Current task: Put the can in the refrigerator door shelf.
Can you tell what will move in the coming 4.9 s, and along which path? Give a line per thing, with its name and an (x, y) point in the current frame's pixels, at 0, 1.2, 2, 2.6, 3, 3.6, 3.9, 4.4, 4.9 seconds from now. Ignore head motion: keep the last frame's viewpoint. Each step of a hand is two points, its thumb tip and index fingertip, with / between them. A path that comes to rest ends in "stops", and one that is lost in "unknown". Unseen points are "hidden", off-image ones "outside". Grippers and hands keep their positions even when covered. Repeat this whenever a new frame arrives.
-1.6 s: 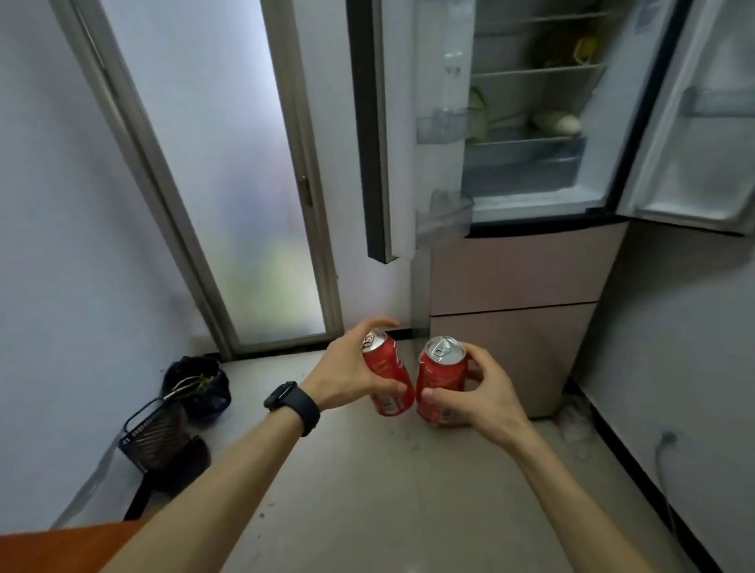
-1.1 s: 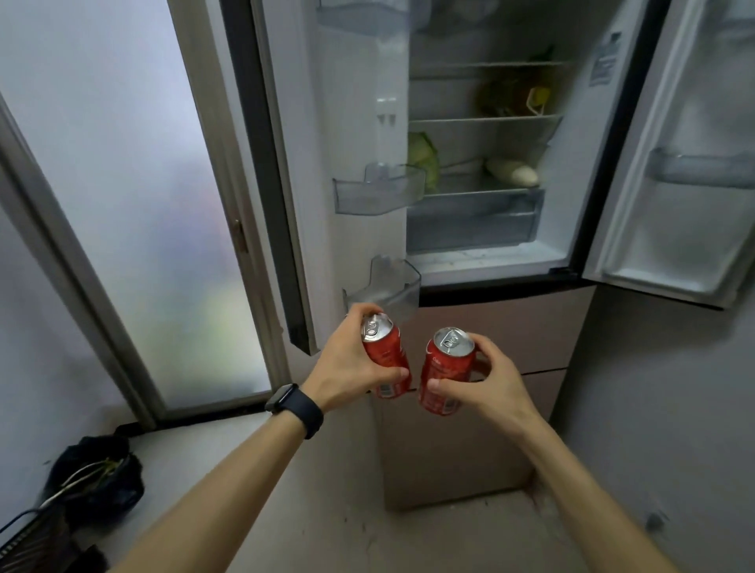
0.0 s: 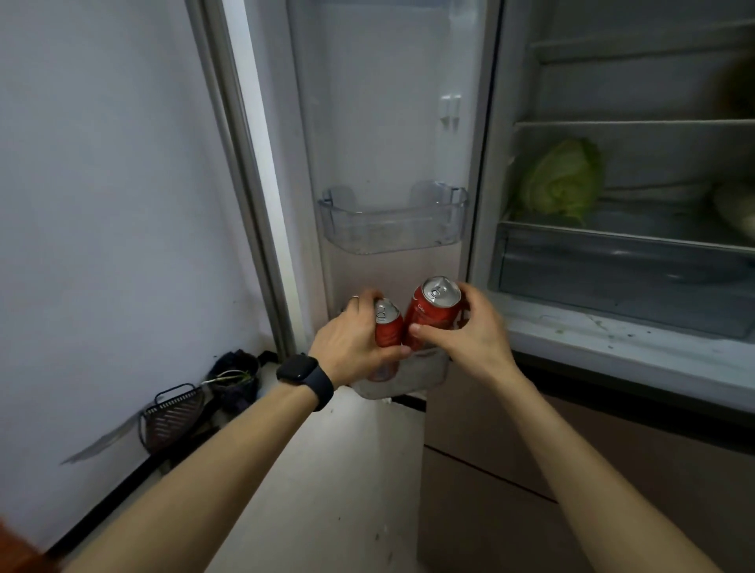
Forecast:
red cola can: (387, 336) (385, 324) (350, 345) hidden hidden hidden hidden hidden hidden
red cola can: (432, 314) (413, 318) (390, 340) hidden hidden hidden hidden hidden hidden
left hand: (412, 348)/(380, 294) (399, 329)/(373, 291) (251, 463)/(258, 424) unknown
right hand: (413, 330)/(444, 283) (409, 328)/(423, 287) (311, 441)/(309, 412) outside unknown

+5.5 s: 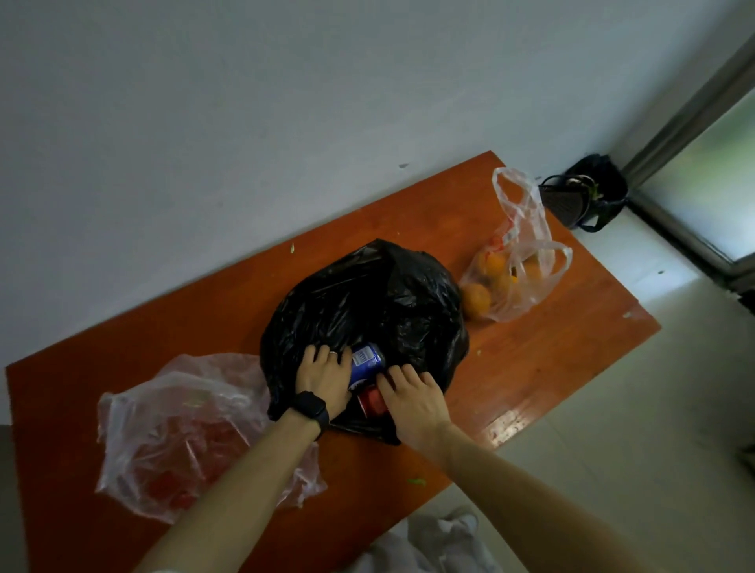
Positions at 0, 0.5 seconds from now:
red cola can: (375, 401) (404, 383)
left hand: (351, 389)/(343, 341) (367, 373)/(354, 324)
right hand: (398, 419)/(383, 369) (389, 404)/(406, 359)

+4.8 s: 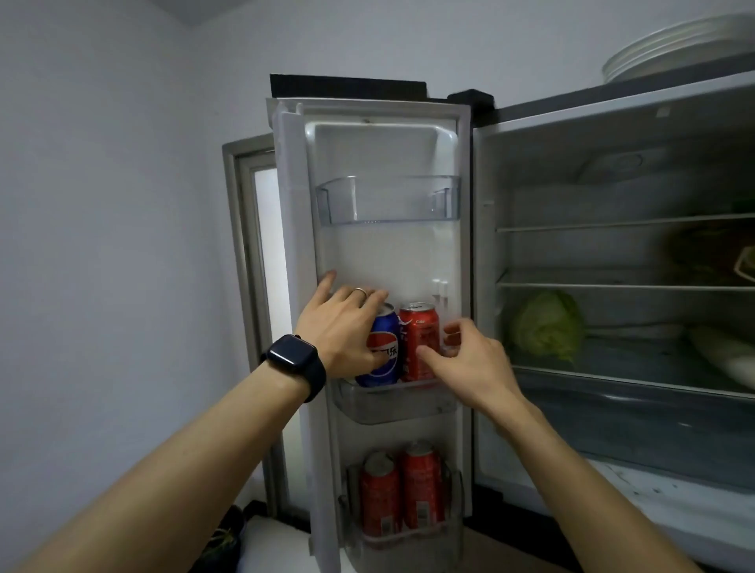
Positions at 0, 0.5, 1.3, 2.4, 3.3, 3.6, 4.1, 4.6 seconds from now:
blue Pepsi can: (379, 347) (370, 353) (374, 348) (358, 347) stops
left hand: (394, 350)/(389, 283) (359, 335)/(378, 297) (378, 344)/(384, 301) outside unknown
right hand: (416, 346)/(438, 327) (418, 361)/(434, 337) (406, 350)/(439, 345) outside unknown

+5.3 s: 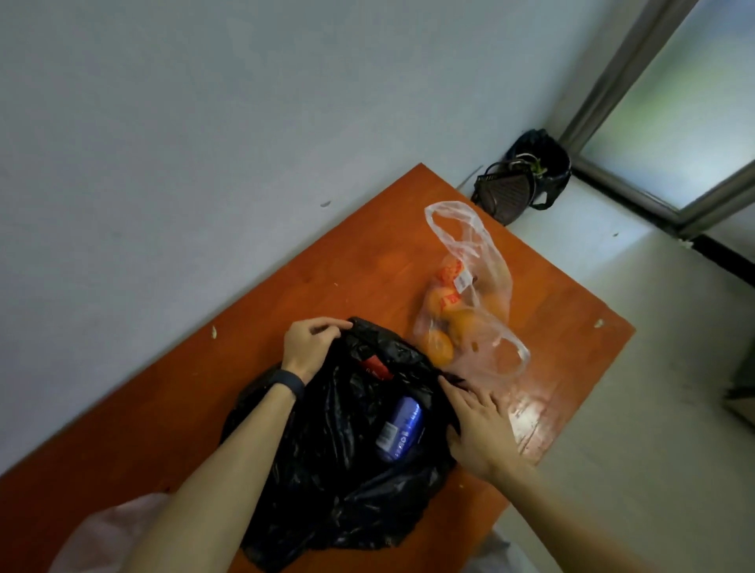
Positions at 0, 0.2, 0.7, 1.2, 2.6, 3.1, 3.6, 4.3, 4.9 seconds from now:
red cola can: (377, 367) (377, 367) (385, 366) (392, 366) outside hidden hidden hidden hidden
blue Pepsi can: (400, 429) (400, 429) (395, 432) (400, 438) outside hidden hidden hidden hidden
black plastic bag: (342, 443) (330, 448) (339, 459) stops
left hand: (335, 328)/(350, 325) (351, 347)/(361, 347) (372, 376)/(386, 334) (379, 353)/(387, 336) outside unknown
right hand: (448, 427)/(442, 375) (435, 424)/(430, 399) (423, 441)/(394, 387) (415, 449)/(402, 392) outside unknown

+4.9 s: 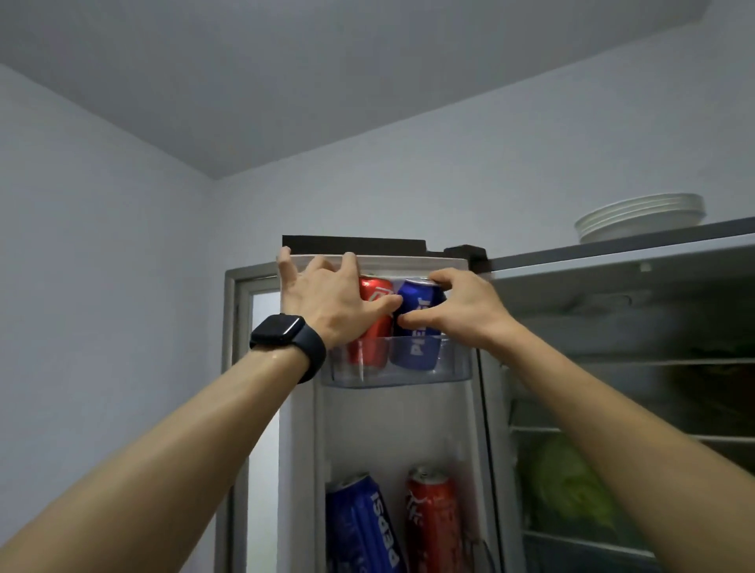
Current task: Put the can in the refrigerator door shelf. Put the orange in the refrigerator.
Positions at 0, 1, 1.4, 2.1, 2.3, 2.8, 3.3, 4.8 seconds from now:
red cola can: (372, 321) (361, 323) (361, 326) (356, 324) (353, 326) (353, 326) hidden hidden
left hand: (404, 288)/(357, 276) (392, 298)/(368, 272) (383, 319)/(372, 275) (355, 309)/(354, 263) (323, 340)/(321, 293) outside unknown
right hand: (402, 322)/(423, 288) (401, 319)/(425, 265) (393, 323)/(417, 284) (412, 303)/(426, 285) (386, 313)/(382, 294) outside unknown

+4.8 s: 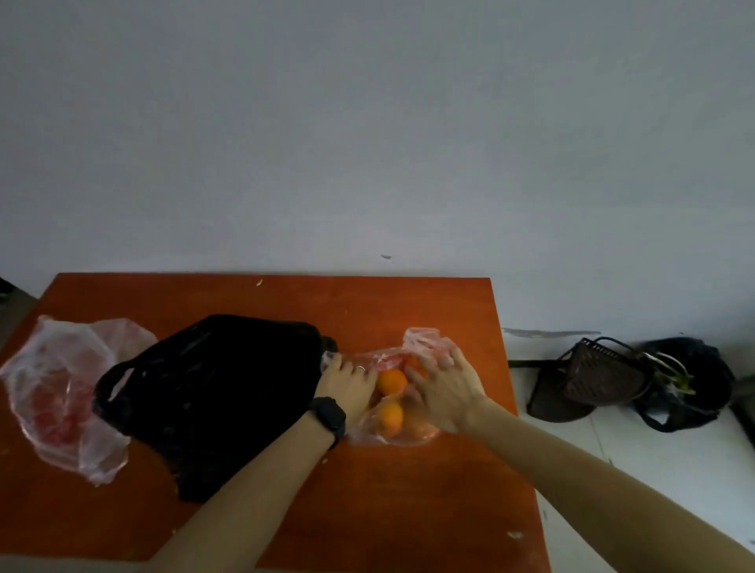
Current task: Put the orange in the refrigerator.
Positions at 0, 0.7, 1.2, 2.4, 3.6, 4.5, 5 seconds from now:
left hand: (372, 386)/(372, 354) (386, 387)/(409, 370) (391, 372)/(417, 350) unknown
right hand: (401, 390)/(405, 364) (436, 384)/(435, 368) (432, 368)/(437, 347) unknown

